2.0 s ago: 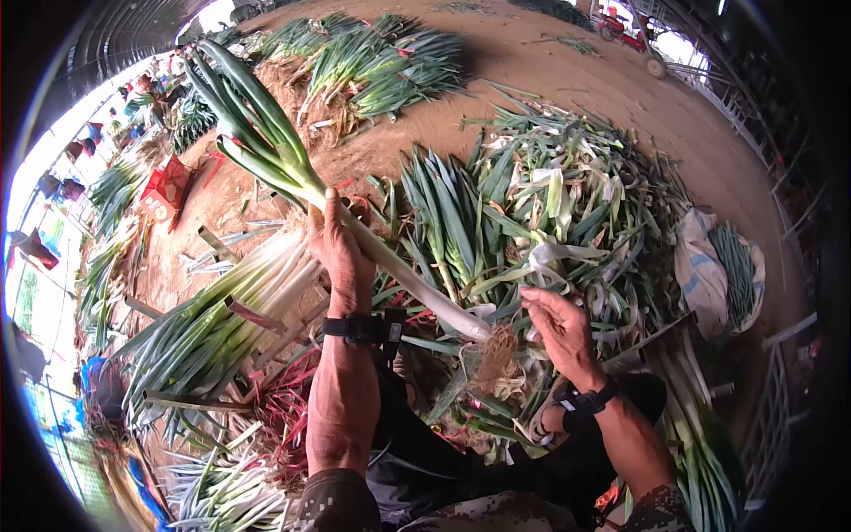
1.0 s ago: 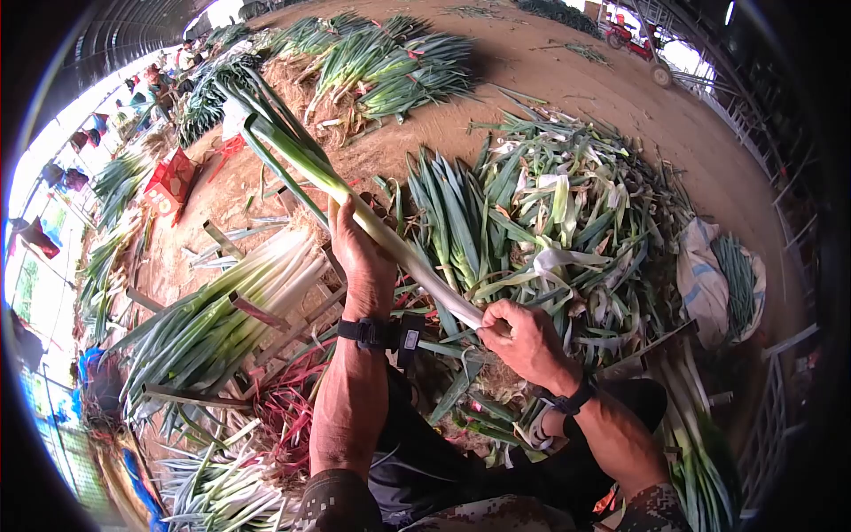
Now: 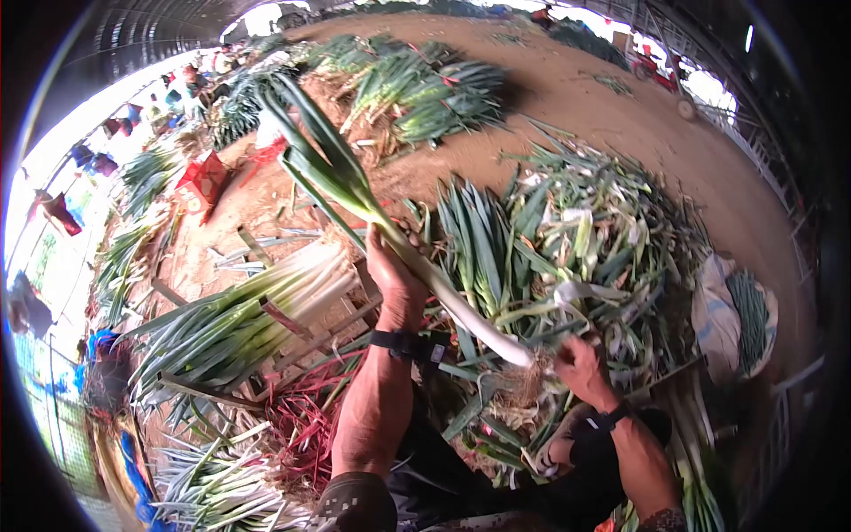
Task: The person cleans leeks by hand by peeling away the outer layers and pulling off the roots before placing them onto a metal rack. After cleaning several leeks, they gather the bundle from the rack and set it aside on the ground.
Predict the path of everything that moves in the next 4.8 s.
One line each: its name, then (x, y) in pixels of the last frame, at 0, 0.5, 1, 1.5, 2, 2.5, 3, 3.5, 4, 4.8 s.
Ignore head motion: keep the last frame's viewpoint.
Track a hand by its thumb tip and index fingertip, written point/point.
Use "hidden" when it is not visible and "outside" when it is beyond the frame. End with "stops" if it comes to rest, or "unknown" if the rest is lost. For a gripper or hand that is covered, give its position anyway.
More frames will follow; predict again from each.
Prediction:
thick leek with curved white stem: (386, 229) (425, 225) (587, 225) (676, 352) (707, 443) (703, 499) (677, 485) stops
left hand: (369, 225)/(394, 225) (435, 218)/(439, 228) (567, 297)/(566, 281) (646, 366)/(662, 337) (719, 434)/(740, 419) (720, 446)/(731, 437) (669, 439)/(678, 431) (669, 443)/(674, 433) (667, 443)/(675, 430) (666, 450)/(674, 440)
right hand: (556, 361)/(562, 356) (563, 343)/(552, 321) (562, 280)/(561, 264) (763, 344)/(774, 339) (746, 467)/(778, 422) unknown

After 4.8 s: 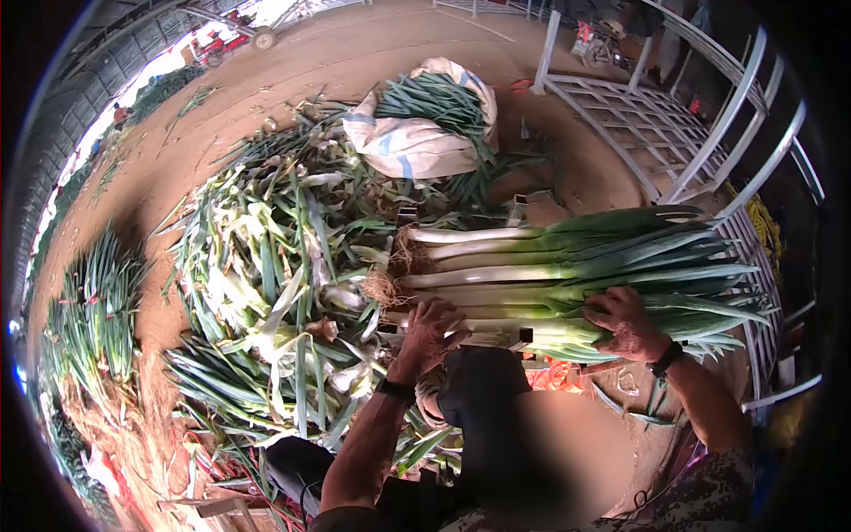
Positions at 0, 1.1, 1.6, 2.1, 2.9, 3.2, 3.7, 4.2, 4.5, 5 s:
slender leek with long green leaves: hidden hidden hidden hidden hidden (186, 411) (174, 411) (117, 431) (95, 432) (121, 472)
left hand: (468, 335)/(463, 315) (462, 336)/(462, 320) (463, 342)/(460, 316) (383, 325)/(374, 304) (246, 421)/(255, 421) (285, 434)/(290, 432) (286, 416)/(293, 418) (256, 407)/(258, 397) (186, 426)/(191, 418) (223, 506)/(217, 485)
right hand: (602, 347)/(590, 313) (601, 344)/(589, 319) (597, 354)/(589, 320) (552, 323)/(549, 295) (232, 388)/(230, 385) (224, 406)/(220, 402) (213, 405)/(214, 403) (200, 400)/(200, 397) (190, 380)/(190, 382) (203, 418)/(200, 407)

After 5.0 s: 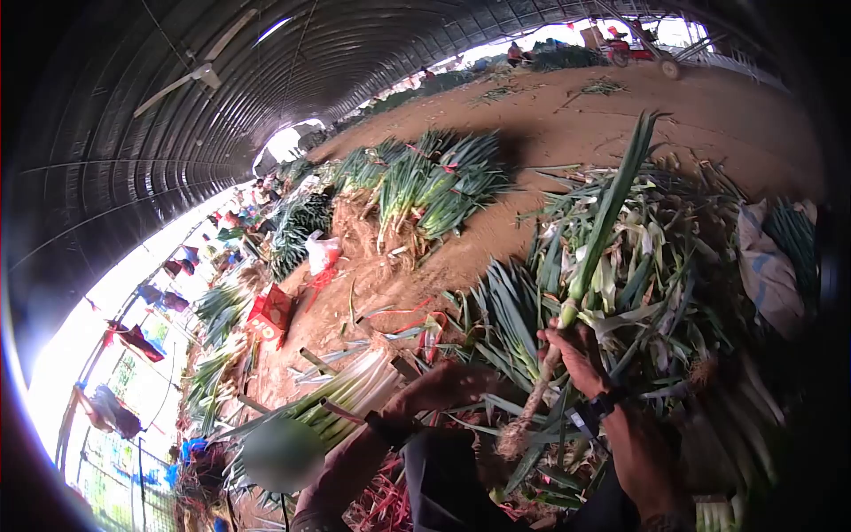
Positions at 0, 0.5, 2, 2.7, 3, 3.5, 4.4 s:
slender leek with long green leaves: (568, 315) (487, 300) (468, 302) (460, 310) (422, 316) (397, 319) (446, 294)
left hand: (483, 393)/(494, 377) (507, 318)/(511, 313) (516, 333)/(514, 324) (516, 329)/(512, 320) (462, 310)/(470, 305) (405, 314)/(417, 308) (500, 334)/(512, 330)
right hand: (549, 334)/(553, 326) (533, 353)/(536, 343) (532, 351)/(536, 349) (533, 348)/(532, 351) (565, 325)/(556, 332) (623, 284)/(616, 290) (526, 363)/(531, 351)

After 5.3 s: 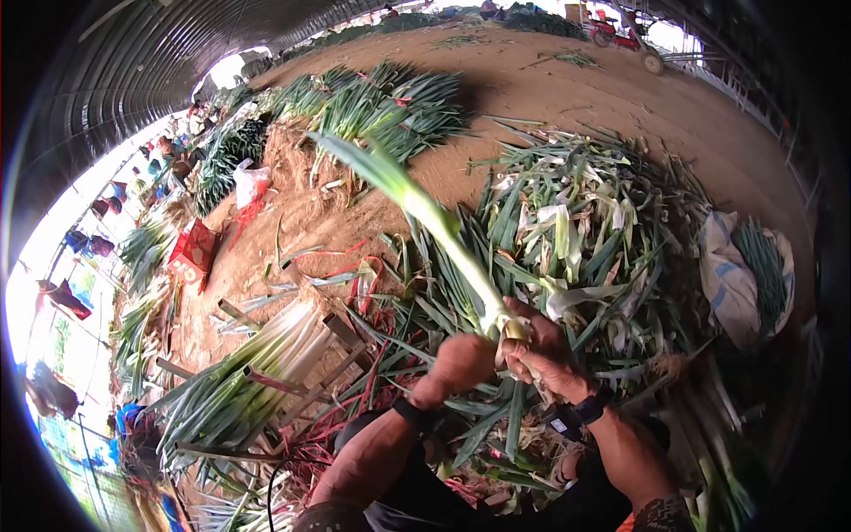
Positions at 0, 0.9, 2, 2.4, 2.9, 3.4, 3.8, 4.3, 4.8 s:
slender leek with long green leaves: (445, 237) (448, 215) (446, 266) (421, 268) (339, 284) (424, 266) (409, 268) (394, 280) (406, 277)
left hand: (490, 353)/(482, 356) (505, 355)/(502, 356) (481, 298)/(477, 291) (438, 278)/(442, 279) (345, 275)/(352, 277) (434, 261)/(438, 266) (401, 260)/(406, 267) (376, 272)/(373, 269) (398, 267)/(398, 265)
right hand: (503, 345)/(504, 317) (529, 314)/(520, 296) (494, 347)/(510, 351) (506, 366)/(517, 367) (701, 296)/(686, 279) (530, 338)/(540, 298) (587, 298)/(573, 318) (603, 304)/(607, 283) (558, 316)/(547, 328)

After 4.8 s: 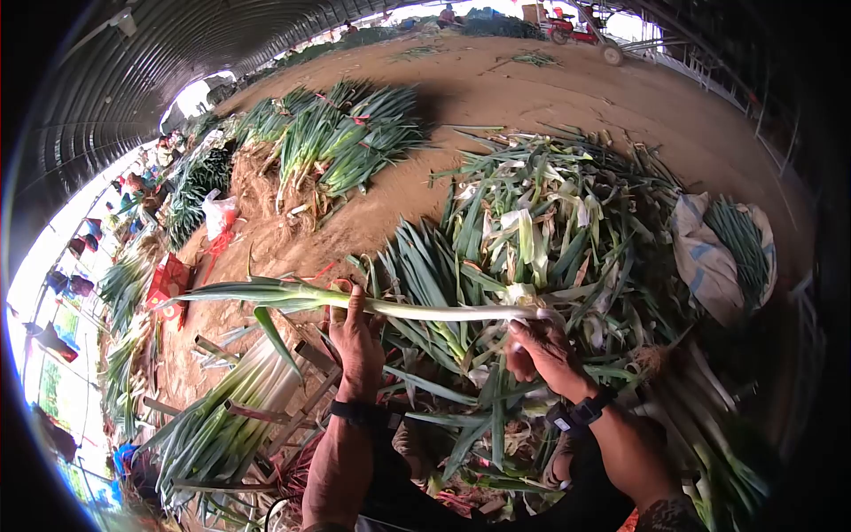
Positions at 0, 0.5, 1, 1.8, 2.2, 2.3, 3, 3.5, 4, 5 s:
slender leek with long green leaves: (359, 305) (340, 309) (355, 311) (363, 313) (331, 315) (334, 310) (389, 286) (387, 296) (380, 295) (380, 284)
left hand: (353, 294)/(354, 292) (347, 318)/(327, 291) (348, 302)/(343, 297) (338, 299)/(346, 300) (309, 305)/(316, 300) (314, 300)/(321, 296) (420, 316)/(427, 293) (374, 306)/(390, 295) (369, 305)/(386, 303) (387, 299)/(394, 292)
right hand: (514, 330)/(507, 341) (538, 329)/(549, 292) (523, 344)/(529, 335) (519, 325)/(503, 334) (594, 301)/(589, 295) (573, 318)/(581, 287) (486, 366)/(488, 349) (479, 375)/(478, 363) (483, 370)/(483, 360) (480, 362)/(476, 368)

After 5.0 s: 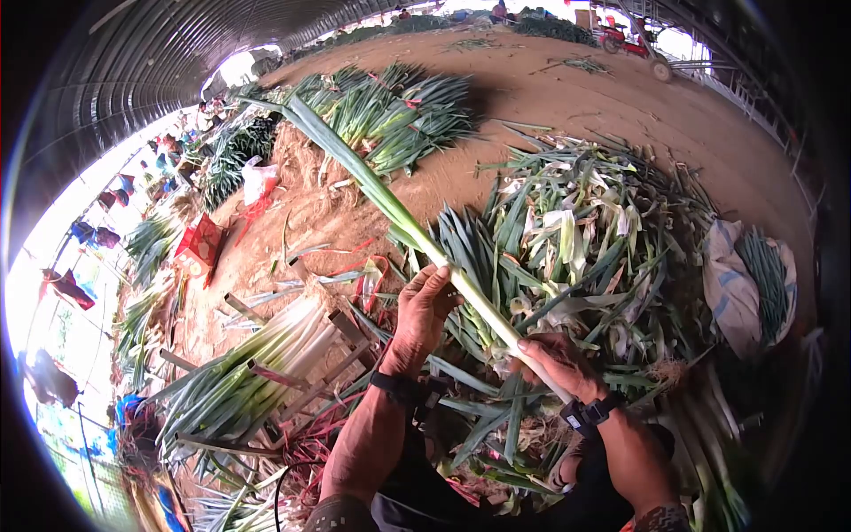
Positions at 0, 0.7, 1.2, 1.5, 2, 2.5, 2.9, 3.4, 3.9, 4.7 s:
slender leek with long green leaves: (436, 257) (491, 284) (442, 268) (360, 276) (329, 289) (315, 302) (294, 316) (323, 304) (326, 315) (333, 320)
left hand: (442, 272)/(448, 267) (503, 306)/(502, 299) (451, 274)/(455, 272) (348, 267)/(360, 266) (297, 279)/(327, 257) (277, 283)/(306, 260) (255, 301)/(277, 279) (292, 287)/(324, 269) (289, 294)/(320, 274) (280, 304)/(302, 288)
right hand: (523, 344)/(516, 352) (533, 333)/(533, 328) (562, 317)/(548, 322) (559, 352)/(559, 355) (478, 359)/(474, 333) (517, 384)/(521, 380) (584, 379)/(593, 362) (433, 369)/(438, 370) (453, 361)/(451, 364) (504, 423)/(500, 415)

